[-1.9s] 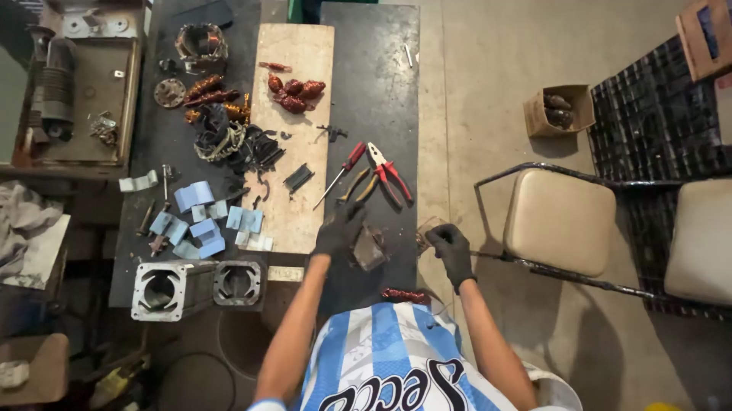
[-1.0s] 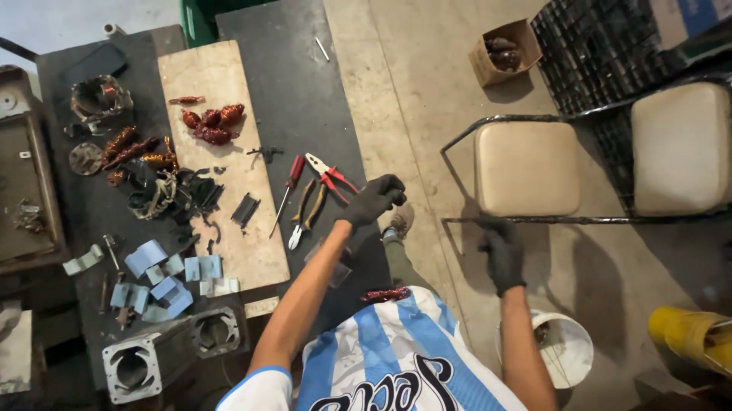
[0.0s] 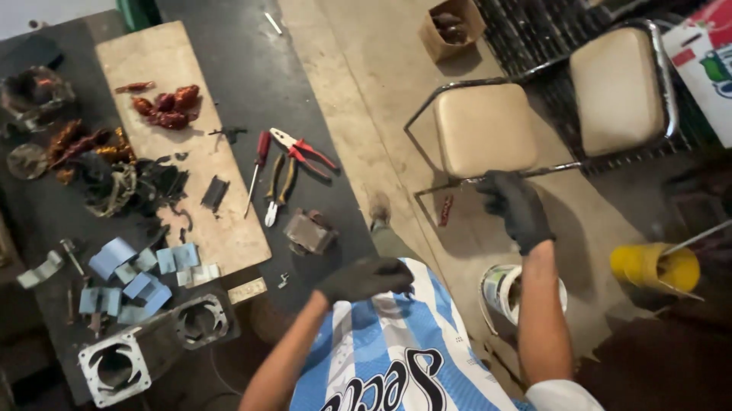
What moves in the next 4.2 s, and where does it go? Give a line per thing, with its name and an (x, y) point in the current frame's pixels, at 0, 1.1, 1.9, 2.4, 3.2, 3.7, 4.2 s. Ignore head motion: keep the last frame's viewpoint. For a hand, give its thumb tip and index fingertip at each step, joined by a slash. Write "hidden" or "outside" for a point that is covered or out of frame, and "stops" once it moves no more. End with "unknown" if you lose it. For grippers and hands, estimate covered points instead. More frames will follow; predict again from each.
copper wire coil: (446, 209) (601, 227) (572, 243) (614, 242) (627, 197) (601, 210) (591, 196)
left hand: (415, 272)/(414, 274) (645, 193)/(647, 196) (626, 235)/(606, 223) outside/(722, 222) (705, 192)/(697, 196) (641, 214)/(649, 202) (634, 197)/(632, 176)
right hand: (492, 178)/(486, 176) (633, 242)/(625, 228) (638, 247)/(632, 268) (649, 234)/(669, 259) (692, 190)/(671, 196) (693, 213)/(677, 204) (705, 211)/(672, 213)

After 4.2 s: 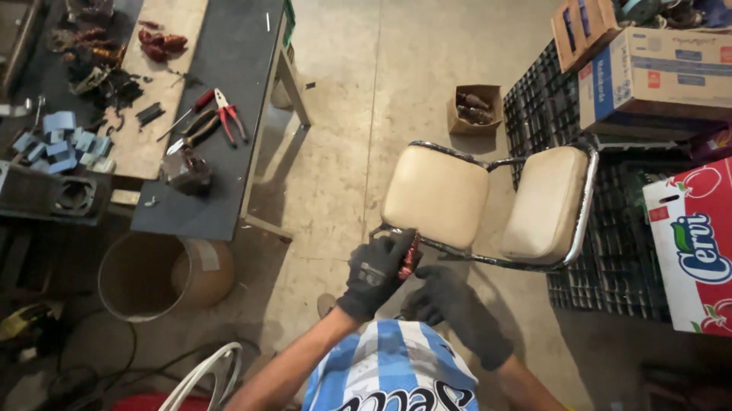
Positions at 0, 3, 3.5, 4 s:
copper wire coil: (409, 256) (433, 265) (559, 276) (595, 275)
left hand: (414, 258)/(413, 235) (437, 271)/(439, 276) (571, 283)/(565, 294) (611, 288)/(598, 302)
right hand: (421, 279)/(411, 276) (452, 287)/(447, 273) (557, 311)/(555, 309) (604, 321)/(597, 310)

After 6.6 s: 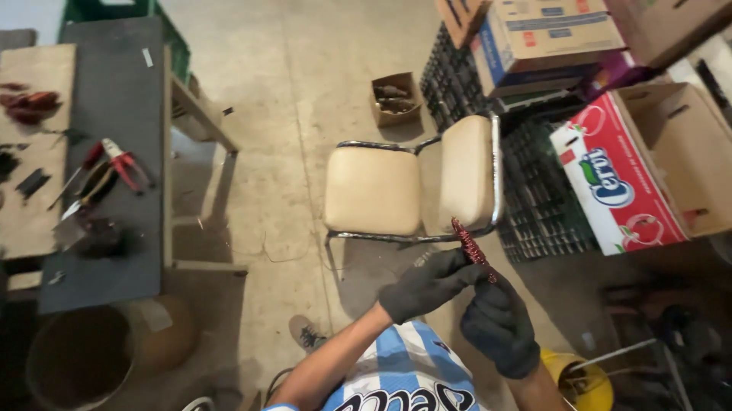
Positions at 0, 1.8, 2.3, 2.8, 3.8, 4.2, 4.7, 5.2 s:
copper wire coil: (474, 250) (416, 249) (374, 258) (372, 266) (382, 272) (385, 271) (396, 274) (395, 268)
left hand: (487, 268)/(474, 281) (431, 259)/(434, 261) (385, 268)/(393, 262) (377, 274)/(384, 269) (388, 276)/(398, 275) (386, 274)/(395, 270) (399, 276)/(404, 274) (392, 273)/(392, 276)
right hand: (487, 267)/(492, 299) (436, 265)/(449, 286) (399, 270)/(417, 295) (392, 278)/(415, 306) (408, 285)/(427, 315) (413, 277)/(422, 312) (411, 281)/(431, 312) (417, 280)/(401, 282)

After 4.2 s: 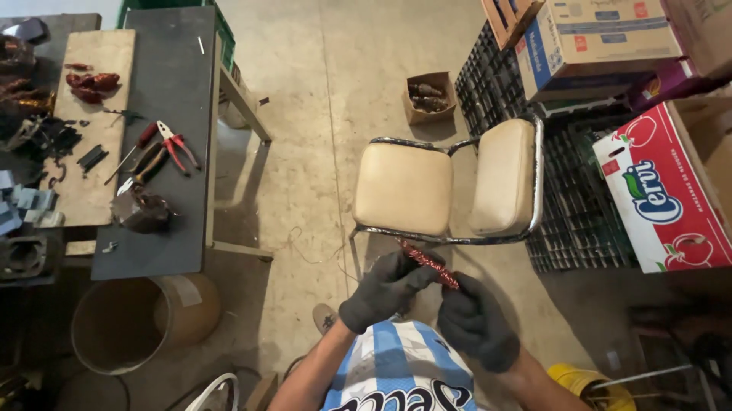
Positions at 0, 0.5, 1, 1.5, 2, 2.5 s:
copper wire coil: (430, 265) (441, 269) (441, 263) (424, 264) (413, 265) (397, 267)
left hand: (433, 268)/(441, 265) (448, 270)/(451, 269) (441, 267)/(439, 271) (428, 265)/(431, 267) (411, 266)/(415, 268) (396, 262)/(405, 254)
right hand: (457, 274)/(465, 308) (455, 277)/(473, 309) (461, 277)/(446, 277) (439, 275)/(453, 304) (428, 275)/(451, 307) (418, 278)/(427, 310)

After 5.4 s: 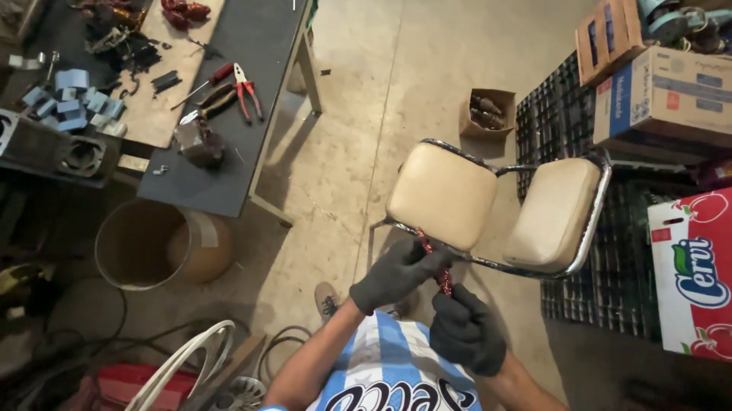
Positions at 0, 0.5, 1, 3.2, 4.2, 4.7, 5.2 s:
copper wire coil: (436, 261) (433, 259) (407, 247) (309, 241) (360, 206) (410, 246) (445, 274)
left hand: (447, 253)/(438, 270) (442, 252)/(421, 270) (410, 233)/(406, 254) (311, 241)/(303, 259) (223, 167)/(222, 165) (205, 126)/(180, 125) (213, 121)/(200, 114)
right hand: (454, 284)/(462, 315) (452, 268)/(456, 300) (425, 274)/(415, 263) (327, 275)/(328, 271) (344, 213)/(345, 203) unknown

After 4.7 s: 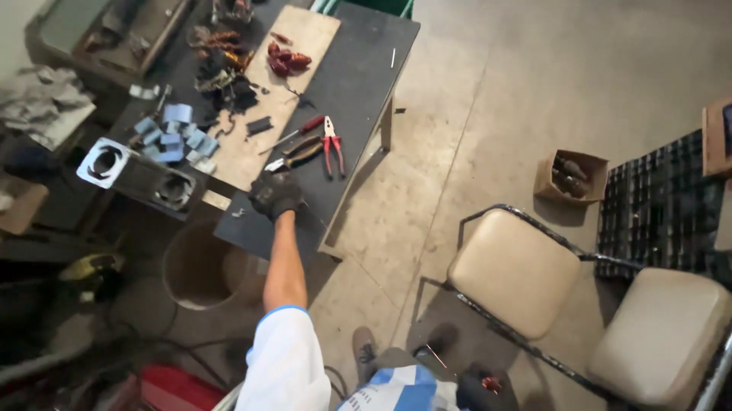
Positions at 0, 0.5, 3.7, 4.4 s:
copper wire coil: (494, 376) (523, 403) (360, 334) (397, 252)
left hand: (291, 180)/(267, 174) (299, 179)/(287, 168) (359, 347)/(370, 337) (391, 248)/(401, 244)

